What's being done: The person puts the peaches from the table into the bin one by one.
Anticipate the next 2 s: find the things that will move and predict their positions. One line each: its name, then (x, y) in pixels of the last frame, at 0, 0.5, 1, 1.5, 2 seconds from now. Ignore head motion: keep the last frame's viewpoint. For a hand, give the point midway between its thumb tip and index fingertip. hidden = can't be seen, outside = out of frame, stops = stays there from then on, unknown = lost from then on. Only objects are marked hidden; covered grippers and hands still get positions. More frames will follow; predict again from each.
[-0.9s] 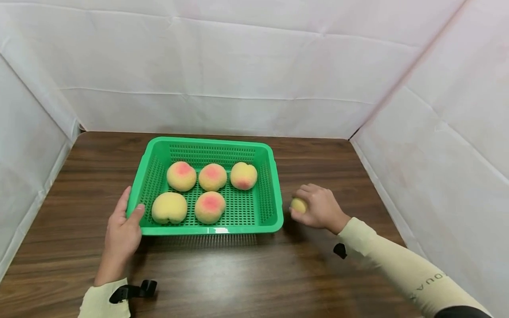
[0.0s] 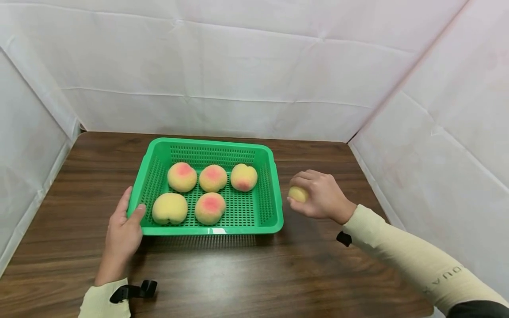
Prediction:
yellow peach: (302, 193) (273, 189) (240, 189) (239, 193) (238, 206)
right hand: (291, 192) (264, 190) (233, 193) (234, 198) (231, 214)

